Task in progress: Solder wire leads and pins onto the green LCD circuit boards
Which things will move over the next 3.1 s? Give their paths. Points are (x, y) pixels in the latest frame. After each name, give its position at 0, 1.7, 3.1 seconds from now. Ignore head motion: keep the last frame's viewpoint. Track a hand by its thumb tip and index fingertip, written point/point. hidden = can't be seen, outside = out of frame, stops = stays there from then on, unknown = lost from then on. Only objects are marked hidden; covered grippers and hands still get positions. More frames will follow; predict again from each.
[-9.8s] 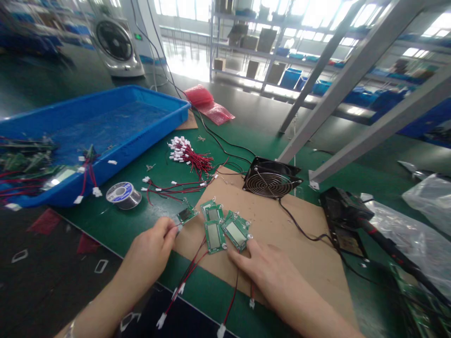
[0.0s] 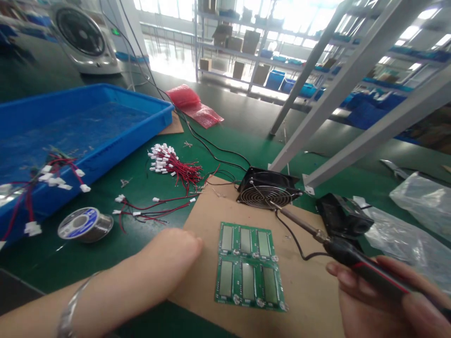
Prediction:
black and red soldering iron: (352, 258) (286, 267) (278, 272)
left hand: (182, 250)/(190, 259) (205, 246)/(209, 251) (210, 245)/(210, 253)
right hand: (396, 288)/(373, 255) (302, 281)/(296, 263) (274, 268)/(274, 265)

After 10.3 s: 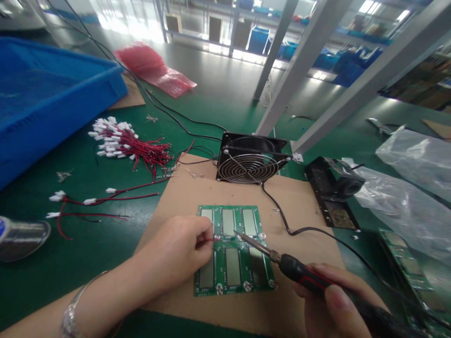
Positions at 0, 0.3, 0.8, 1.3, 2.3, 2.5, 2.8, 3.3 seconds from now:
black and red soldering iron: hidden (309, 270) (311, 273) (309, 272) (300, 264) (299, 263) (305, 268) (311, 271)
left hand: (207, 241)/(208, 250) (213, 240)/(218, 247) (207, 244)/(209, 253) (214, 238)/(212, 248) (213, 236)/(209, 247) (213, 236)/(209, 247) (214, 235)/(209, 246) (215, 234)/(216, 242)

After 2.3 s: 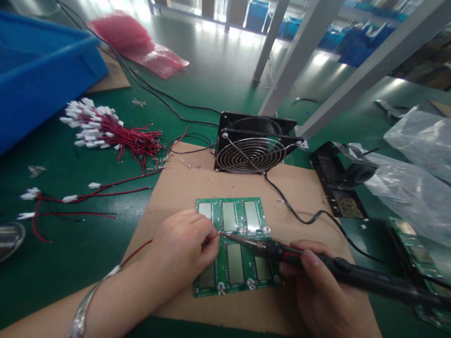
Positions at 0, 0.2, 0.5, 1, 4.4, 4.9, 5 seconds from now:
black and red soldering iron: (310, 261) (311, 261) (317, 265) (325, 270) hidden (344, 278) (359, 282)
red and black wire lead with white plug: (220, 234) (220, 234) (219, 233) (222, 234) (183, 259) stops
red and black wire lead with white plug: hidden hidden hidden hidden (147, 173) (147, 175) (156, 194)
left hand: (213, 232)/(208, 244) (213, 232)/(208, 244) (213, 231)/(209, 244) (215, 231)/(217, 239) (144, 188)/(144, 188) (142, 187)/(143, 194) (148, 190)/(149, 194)
right hand: (301, 250)/(296, 245) (303, 252)/(300, 247) (316, 252)/(311, 250) (331, 262)/(326, 258) unknown

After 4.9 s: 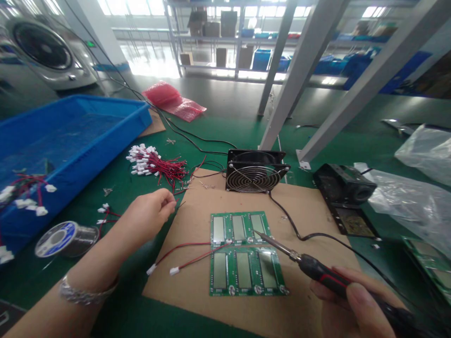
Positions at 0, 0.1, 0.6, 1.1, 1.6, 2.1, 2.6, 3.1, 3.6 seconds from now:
black and red soldering iron: (328, 277) (337, 279) (370, 280) (360, 278) (361, 280) (348, 275) (344, 274) (344, 274) (352, 275)
red and black wire lead with white plug: (178, 194) (183, 208) (188, 210) (190, 209) (258, 247) (257, 244) stops
left hand: (174, 203)/(174, 208) (178, 205)/(178, 209) (186, 208)/(183, 217) (188, 210)/(184, 217) (251, 246)/(251, 252) (253, 241)/(252, 247) (251, 241)/(250, 248) stops
right hand: (341, 278)/(334, 271) (362, 283)/(352, 273) (383, 275)/(369, 274) (363, 268)/(353, 265) (352, 266)/(344, 265) (334, 259)/(329, 261) (327, 258)/(321, 259) (329, 259)/(322, 258) (343, 260)/(337, 260)

